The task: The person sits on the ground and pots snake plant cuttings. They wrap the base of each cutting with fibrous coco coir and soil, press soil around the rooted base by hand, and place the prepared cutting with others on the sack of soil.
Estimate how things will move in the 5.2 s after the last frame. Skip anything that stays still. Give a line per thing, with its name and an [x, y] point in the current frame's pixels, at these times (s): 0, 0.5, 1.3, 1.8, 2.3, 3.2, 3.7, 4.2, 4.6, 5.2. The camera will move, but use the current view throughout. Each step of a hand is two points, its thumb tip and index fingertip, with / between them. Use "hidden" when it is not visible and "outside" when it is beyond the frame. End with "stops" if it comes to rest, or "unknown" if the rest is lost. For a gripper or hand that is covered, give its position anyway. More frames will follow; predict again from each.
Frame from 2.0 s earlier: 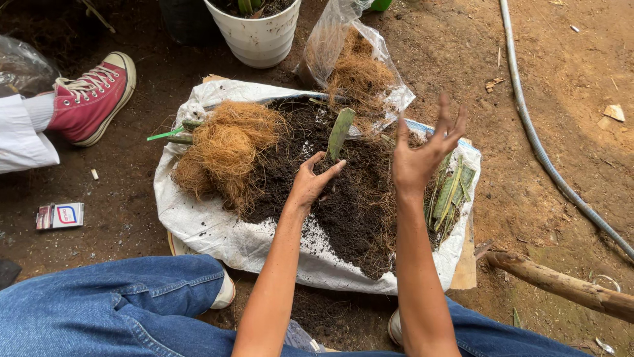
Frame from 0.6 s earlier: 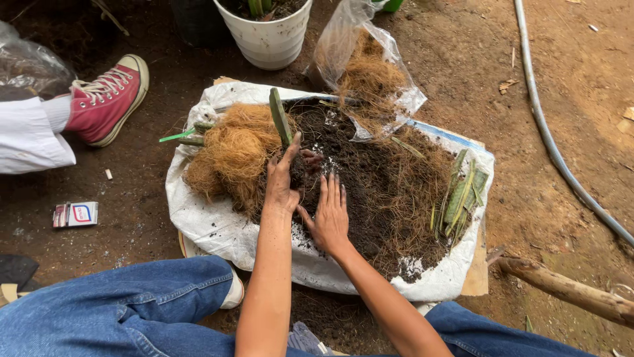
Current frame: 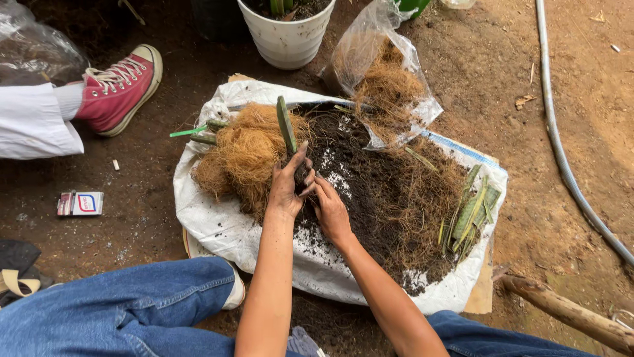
snake plant cutting with soil ball: [290, 142] [304, 144] [347, 154] [335, 149] [374, 156] [333, 152] [361, 154] [379, 151] [315, 150] [310, 147]
left hand: [303, 151]/[307, 144] [312, 156]/[316, 149] [335, 159]/[358, 150] [348, 161]/[342, 163] [350, 162]/[329, 139] [348, 155]/[349, 174] [340, 162]/[334, 145] [358, 159]/[361, 155] [333, 155]/[333, 153] [325, 157]/[327, 149]
right hand: [315, 204]/[313, 180] [374, 152]/[362, 155] [385, 151]/[351, 166] [366, 145]/[360, 136] [354, 157]/[347, 169] [363, 165]/[345, 137] [353, 159]/[336, 159] [376, 148]/[354, 163] [368, 148]/[345, 143] [344, 159]/[344, 147]

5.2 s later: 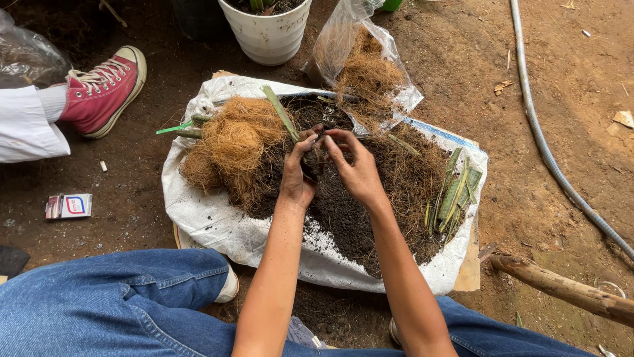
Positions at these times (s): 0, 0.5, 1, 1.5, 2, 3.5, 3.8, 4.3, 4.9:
snake plant cutting with soil ball: [295, 136] [305, 129] [281, 142] [278, 137] [286, 141] [336, 153] [321, 143] [353, 146] [327, 138]
left hand: [310, 144]/[312, 137] [307, 138]/[316, 141] [283, 141]/[296, 145] [271, 138]/[297, 135] [285, 139]/[303, 137] [343, 154]/[349, 170] [331, 145]/[340, 163] [317, 145]/[312, 140] [338, 149]/[333, 161]
right hand: [328, 145]/[329, 135] [328, 143]/[329, 135] [293, 213]/[321, 179] [298, 166]/[308, 136] [324, 178]/[320, 158] [383, 127]/[352, 137] [344, 138]/[335, 132] [338, 145]/[335, 160] [370, 139]/[344, 115]

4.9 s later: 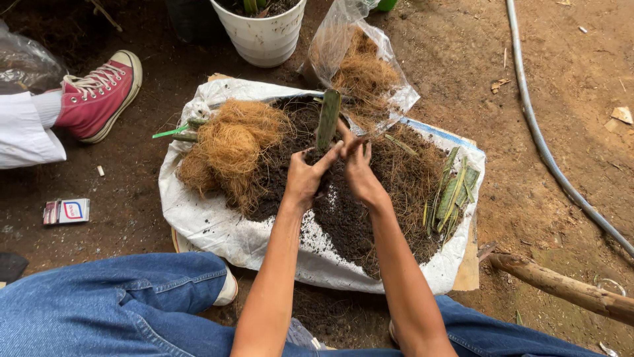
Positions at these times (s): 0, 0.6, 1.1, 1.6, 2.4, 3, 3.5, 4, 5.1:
snake plant cutting with soil ball: [323, 140] [357, 149] [338, 137] [292, 142] [261, 146] [269, 146] [302, 151] [346, 158] [333, 148]
left hand: [335, 150]/[330, 163] [322, 156]/[298, 139] [340, 149]/[325, 130] [311, 142]/[307, 157] [280, 142]/[280, 154] [284, 141]/[286, 152] [290, 146]/[309, 157] [328, 153]/[349, 150] [303, 150]/[319, 144]
right hand: [366, 141]/[340, 116] [337, 141]/[331, 160] [352, 145]/[322, 140] [339, 153]/[350, 140] [280, 174]/[306, 138] [299, 194]/[292, 173] [345, 141]/[335, 141] [365, 134]/[349, 141] [311, 151]/[314, 155]

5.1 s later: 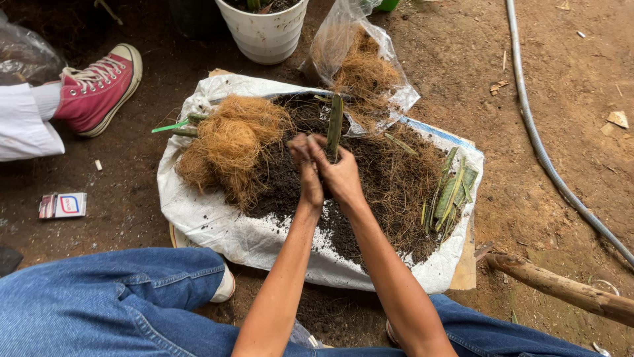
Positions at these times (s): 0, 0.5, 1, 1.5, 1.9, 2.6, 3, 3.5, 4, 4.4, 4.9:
snake plant cutting with soil ball: [333, 146] [353, 145] [314, 137] [343, 143] [359, 140] [307, 123] [313, 126] [342, 137] [336, 133] [296, 132] [292, 133]
left hand: [304, 147]/[319, 141] [333, 145]/[332, 145] [326, 142]/[325, 162] [318, 140]/[302, 124] [331, 142]/[330, 143] [302, 132]/[313, 132] [314, 136]/[321, 139] [318, 145]/[299, 127] [343, 140]/[337, 129] [316, 135]/[314, 141] [311, 133]/[310, 141]
right hand: [311, 148]/[314, 152] [337, 141]/[331, 157] [358, 137]/[329, 120] [328, 148]/[321, 148] [347, 134]/[339, 148] [320, 144]/[322, 132] [346, 133]/[351, 124] [333, 140]/[321, 143] [354, 141]/[324, 140] [346, 140]/[371, 101] [353, 145]/[380, 109]

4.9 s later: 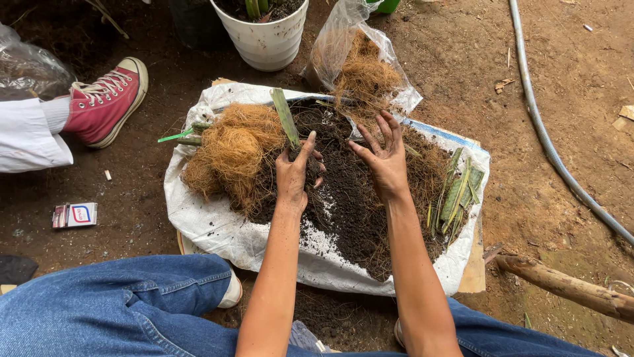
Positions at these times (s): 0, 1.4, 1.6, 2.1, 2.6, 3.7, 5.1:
snake plant cutting with soil ball: [294, 139] [346, 145] [320, 149] [270, 140] [264, 139] [275, 139] [283, 147]
left hand: [313, 138]/[312, 146] [337, 153]/[345, 149] [327, 153]/[332, 147] [284, 145]/[281, 143] [278, 144]/[274, 143] [289, 142]/[285, 143] [297, 148]/[292, 149]
right hand: [356, 149]/[382, 112] [341, 146]/[330, 151] [334, 157]/[323, 150] [295, 215]/[321, 181] [297, 162]/[324, 126] [313, 202]/[309, 178] [313, 189]/[311, 174]

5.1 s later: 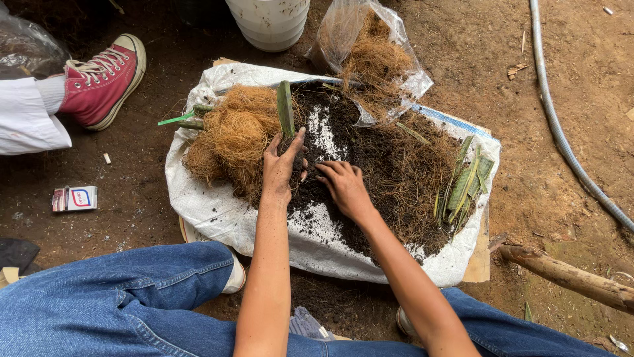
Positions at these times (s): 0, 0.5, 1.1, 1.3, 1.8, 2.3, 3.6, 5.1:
snake plant cutting with soil ball: [288, 133] [290, 133] [291, 135] [292, 132] [335, 144] [329, 146] [403, 110] [392, 121]
left hand: [303, 134]/[297, 135] [305, 135]/[297, 135] [305, 138]/[300, 140] [300, 135]/[290, 135] [314, 136]/[349, 136] [325, 137]/[345, 138] [337, 147]/[311, 127] [317, 137]/[327, 132]
right hand: [317, 177]/[316, 161] [351, 153]/[360, 136] [316, 196]/[307, 178] [322, 171]/[322, 161] [369, 119]/[361, 143] [348, 134]/[333, 151] [389, 113]/[386, 123] [381, 124]/[377, 128]

